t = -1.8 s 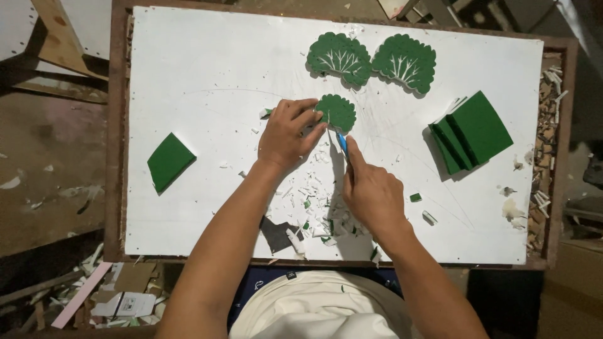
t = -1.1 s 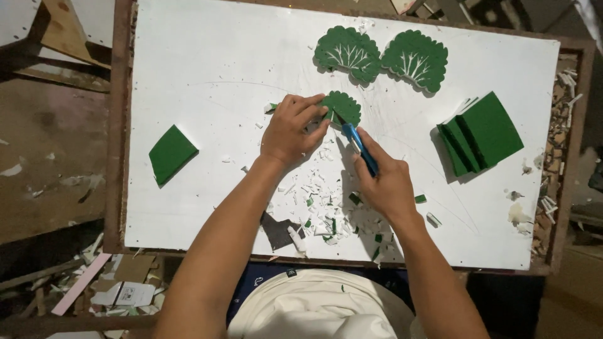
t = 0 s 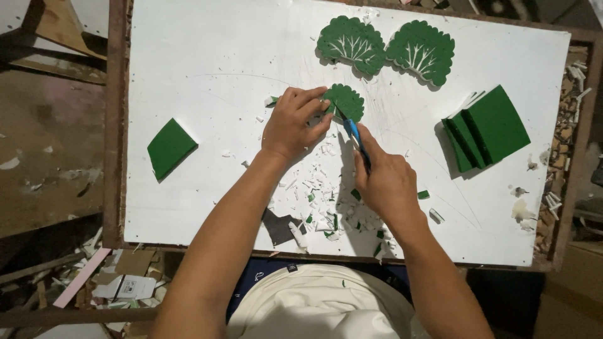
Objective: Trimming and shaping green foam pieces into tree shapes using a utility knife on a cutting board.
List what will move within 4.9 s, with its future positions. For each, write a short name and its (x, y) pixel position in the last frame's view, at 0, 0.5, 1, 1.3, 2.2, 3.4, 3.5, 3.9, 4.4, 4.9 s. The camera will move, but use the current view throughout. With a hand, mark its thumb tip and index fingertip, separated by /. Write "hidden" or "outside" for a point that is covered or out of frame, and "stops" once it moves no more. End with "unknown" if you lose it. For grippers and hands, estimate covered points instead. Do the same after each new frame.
blue utility knife: (356, 137) (357, 137) (358, 139) (350, 140) (349, 135) (358, 134) (359, 133) (362, 135) (374, 137) (366, 143)
right hand: (358, 155)/(359, 131) (361, 158)/(361, 134) (361, 162)/(359, 130) (354, 164)/(352, 131) (356, 160)/(353, 128) (365, 154)/(359, 127) (368, 152)/(361, 126) (371, 154)/(364, 131) (381, 150)/(375, 125) (373, 154)/(364, 130)

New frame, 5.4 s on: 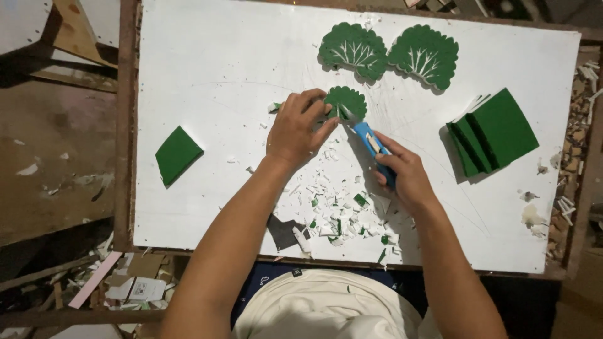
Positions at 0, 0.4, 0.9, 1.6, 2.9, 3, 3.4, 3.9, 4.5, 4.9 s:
blue utility knife: (371, 144) (368, 147) (383, 125) (370, 107) (357, 148) (355, 148) (355, 146) (354, 144) (349, 143) (345, 142)
left hand: (337, 118)/(322, 115) (337, 118)/(324, 113) (338, 118)/(324, 115) (289, 113)/(290, 106) (337, 121)/(330, 102) (337, 119)/(332, 100) stops
right hand: (378, 157)/(371, 133) (373, 158)/(365, 134) (376, 142)/(379, 120) (353, 123)/(370, 104) (352, 169)/(356, 134) (349, 169)/(352, 135) (350, 167)/(354, 134) (350, 164)/(352, 132) (345, 163)/(349, 131) (345, 160)/(351, 132)

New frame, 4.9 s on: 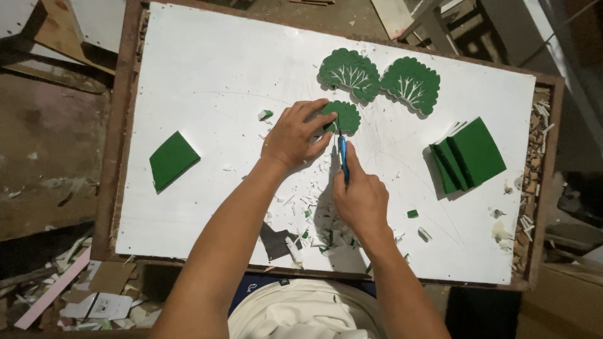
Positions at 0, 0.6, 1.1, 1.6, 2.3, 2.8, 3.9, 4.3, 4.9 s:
blue utility knife: (343, 155) (343, 163) (354, 165) (351, 155) (351, 154) (350, 154) (350, 156) (348, 160) (348, 161)
right hand: (342, 173)/(348, 147) (343, 180)/(349, 152) (350, 184)/(357, 153) (351, 174)/(353, 144) (351, 173)/(352, 144) (349, 173)/(353, 143) (349, 175)/(354, 148) (347, 180)/(351, 150) (346, 181)/(350, 151)

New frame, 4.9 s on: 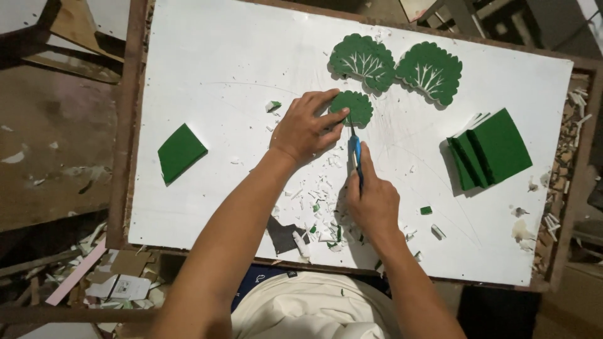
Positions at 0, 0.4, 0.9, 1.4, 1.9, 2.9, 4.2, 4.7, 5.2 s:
right hand: (355, 177)/(360, 145) (356, 175)/(363, 140) (354, 174)/(361, 139) (355, 173)/(361, 139) (362, 184)/(367, 150) (367, 172)/(366, 139) (368, 177)/(369, 147) (369, 173)/(360, 150) (363, 169)/(372, 139)

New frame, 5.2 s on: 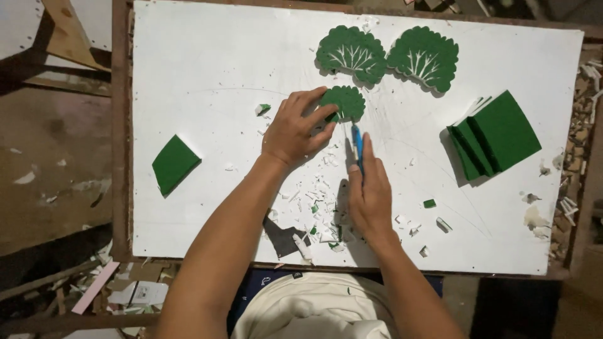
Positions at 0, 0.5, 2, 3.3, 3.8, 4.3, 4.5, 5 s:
blue utility knife: (358, 145) (344, 151) (360, 89) (349, 153) (384, 112) (372, 107) stops
left hand: (335, 123)/(334, 108) (336, 122)/(338, 107) (334, 126)/(328, 110) (334, 124)/(330, 112) (334, 126)/(335, 106) (343, 108)/(339, 109) (343, 105)/(336, 103) (333, 125)/(323, 104)
right hand: (357, 169)/(365, 137) (347, 174)/(352, 143) (352, 105)/(360, 86) (349, 170)/(354, 144) (356, 127)/(386, 103) (351, 117)/(368, 111) (351, 118)/(371, 109) (352, 118)/(367, 115)

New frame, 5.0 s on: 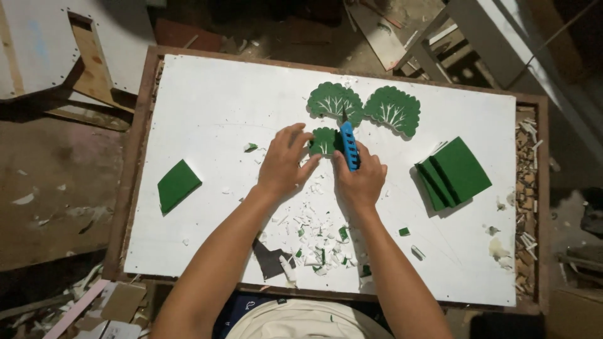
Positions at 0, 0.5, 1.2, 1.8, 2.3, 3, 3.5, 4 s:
blue utility knife: (350, 144) (338, 172) (334, 173) (335, 169) stops
right hand: (335, 151)/(348, 149) (334, 184)/(338, 156) (332, 182)/(334, 160) (335, 181)/(337, 161) stops

